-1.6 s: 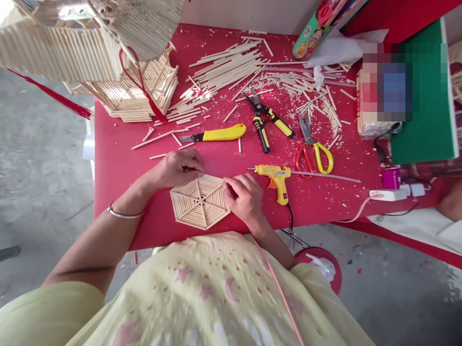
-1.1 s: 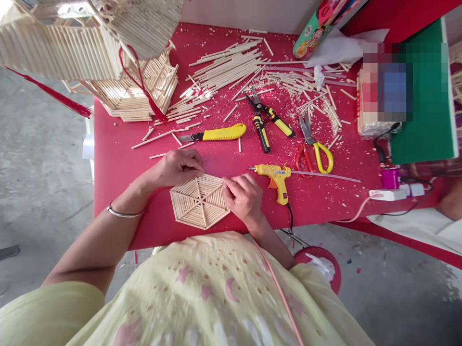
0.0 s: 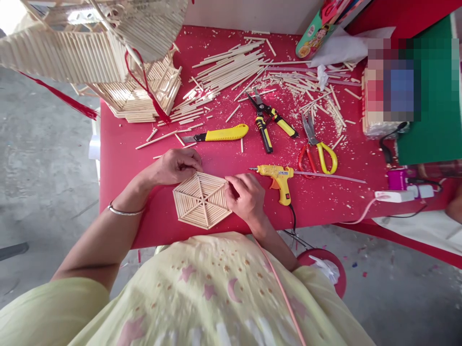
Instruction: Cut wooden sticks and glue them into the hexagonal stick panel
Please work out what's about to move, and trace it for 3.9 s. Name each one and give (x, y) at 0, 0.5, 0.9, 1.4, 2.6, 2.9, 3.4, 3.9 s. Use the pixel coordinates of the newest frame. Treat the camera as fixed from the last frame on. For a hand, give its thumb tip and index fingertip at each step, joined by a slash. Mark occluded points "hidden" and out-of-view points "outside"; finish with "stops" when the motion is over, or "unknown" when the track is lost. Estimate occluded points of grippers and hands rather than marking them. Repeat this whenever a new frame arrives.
thin wooden stick: (157, 140) (157, 140) (157, 140) (157, 140) (193, 176) (188, 179) stops
left hand: (194, 172)/(203, 175) (181, 166)/(183, 166) (175, 204)/(173, 195) (165, 190)/(167, 190) (181, 186)/(185, 184) (167, 189)/(174, 189) (163, 192)/(170, 192) (164, 191)/(172, 191)
right hand: (228, 185)/(225, 179) (239, 190)/(235, 181) (229, 202)/(227, 200) (233, 203)/(230, 197) (194, 176)/(192, 175) (200, 173)/(199, 167) (205, 174)/(199, 169) (205, 175)/(198, 169)

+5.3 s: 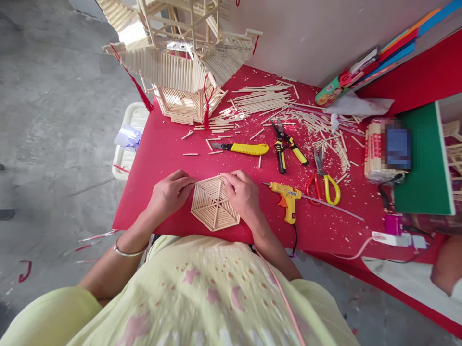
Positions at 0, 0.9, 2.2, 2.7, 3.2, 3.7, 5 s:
left hand: (191, 184)/(197, 183) (192, 184)/(196, 185) (192, 186)/(194, 189) (192, 185)/(195, 188) (192, 185)/(194, 188) (192, 185)/(194, 188) (186, 181)/(183, 183)
right hand: (227, 181)/(219, 174) (226, 181)/(219, 173) (226, 181)/(219, 174) (226, 180)/(221, 170) (225, 181)/(219, 174) (226, 181)/(219, 174) (310, 185)/(328, 177)

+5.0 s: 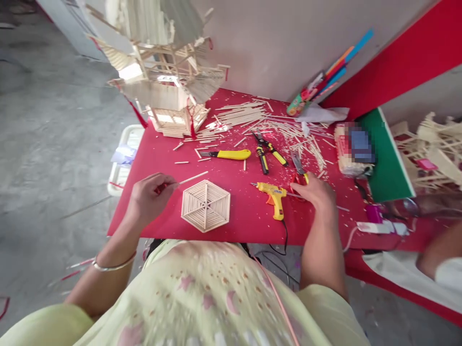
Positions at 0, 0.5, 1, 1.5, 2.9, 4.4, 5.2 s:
red and yellow scissors: (302, 175) (306, 171) (267, 182) (208, 191) (220, 205) (233, 183) (233, 179)
thin wooden stick: (193, 178) (197, 170) (199, 162) (201, 164) (209, 185) (207, 161) (208, 160)
left hand: (176, 184)/(175, 186) (189, 181)/(183, 182) (193, 174)/(189, 179) (192, 179)/(190, 183) (194, 162)/(201, 173) (212, 160)/(214, 158) (212, 162)/(214, 157)
right hand: (292, 182)/(307, 175) (302, 178)/(318, 166) (256, 195)/(263, 171) (204, 205)/(207, 184) (221, 214)/(212, 205) (236, 194)/(235, 181) (231, 188)/(228, 176)

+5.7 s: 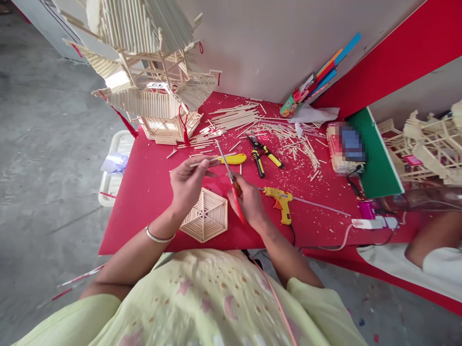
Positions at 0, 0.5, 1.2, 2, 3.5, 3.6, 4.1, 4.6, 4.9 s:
red and yellow scissors: (234, 184) (243, 156) (248, 157) stops
thin wooden stick: (207, 161) (201, 161) (208, 157) hidden (205, 180) (204, 183) (194, 192) stops
left hand: (210, 162)/(210, 159) (203, 157)/(202, 156) (203, 156)/(202, 154) (221, 169)/(224, 163) (209, 185)/(206, 186) (207, 189)/(204, 189) (190, 194)/(189, 194) (185, 196)/(182, 199) (185, 195)/(182, 198)
right hand: (231, 191)/(227, 176) (241, 161)/(246, 149) (265, 160)/(267, 151) (235, 161)/(229, 167) (202, 170)/(204, 177) (199, 173)/(201, 179) (199, 189)/(196, 192) (212, 197)/(206, 191) (215, 200)/(206, 192)

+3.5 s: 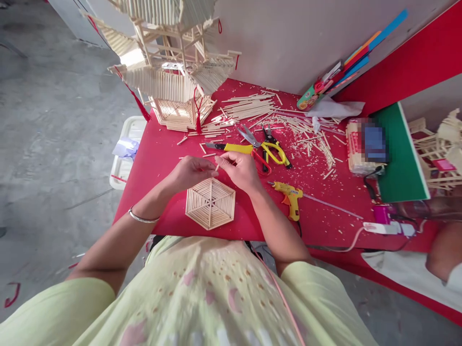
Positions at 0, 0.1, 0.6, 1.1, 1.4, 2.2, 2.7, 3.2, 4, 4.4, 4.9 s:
yellow hot glue gun: (289, 193) (289, 193) (289, 193) (289, 193) (289, 193) (290, 195) (231, 170) (206, 173) (214, 174) (225, 174) (231, 173)
thin wooden stick: (216, 168) (214, 171) (203, 180) (201, 180) (202, 181) (202, 174) (201, 175) (197, 173) (200, 174) (202, 176) (203, 178)
left hand: (220, 174)/(216, 174) (217, 178)/(214, 177) (199, 181)/(198, 181) (194, 184)/(191, 186) (194, 183)/(191, 185) (193, 180)/(195, 184) stops
right hand: (213, 158)/(215, 165) (210, 160)/(212, 167) (208, 177)/(205, 180) (221, 186)/(215, 180) (223, 189)/(215, 181) (292, 210)/(296, 203) (233, 190)/(246, 178) (222, 185)/(225, 178) (228, 185)/(229, 178) (237, 185)/(238, 178) (242, 184)/(243, 176)

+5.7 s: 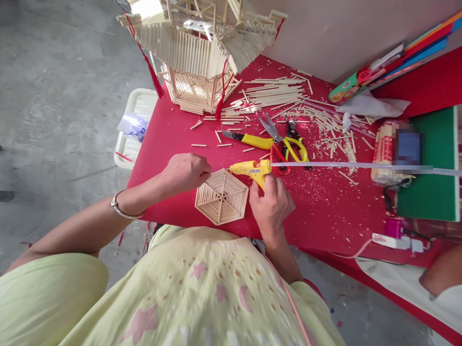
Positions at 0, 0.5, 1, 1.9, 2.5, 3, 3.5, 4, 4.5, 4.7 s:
yellow hot glue gun: (256, 171) (254, 171) (273, 175) (274, 183) stops
left hand: (206, 172)/(205, 179) (209, 173)/(210, 178) (216, 172)/(217, 173) (219, 173)/(222, 172) (218, 173)/(221, 172) (219, 174)/(222, 172) (219, 173)/(222, 177) (221, 174)/(222, 177) (220, 174)/(223, 176) (210, 166)/(210, 167)
right hand: (259, 184)/(264, 174) (257, 180)/(262, 172) (257, 186)/(278, 177) (231, 191)/(230, 179) (230, 191)/(229, 180) (230, 191)/(229, 181) (231, 191)/(228, 181) (230, 192)/(228, 181) (231, 191)/(229, 180) (235, 192)/(235, 178)

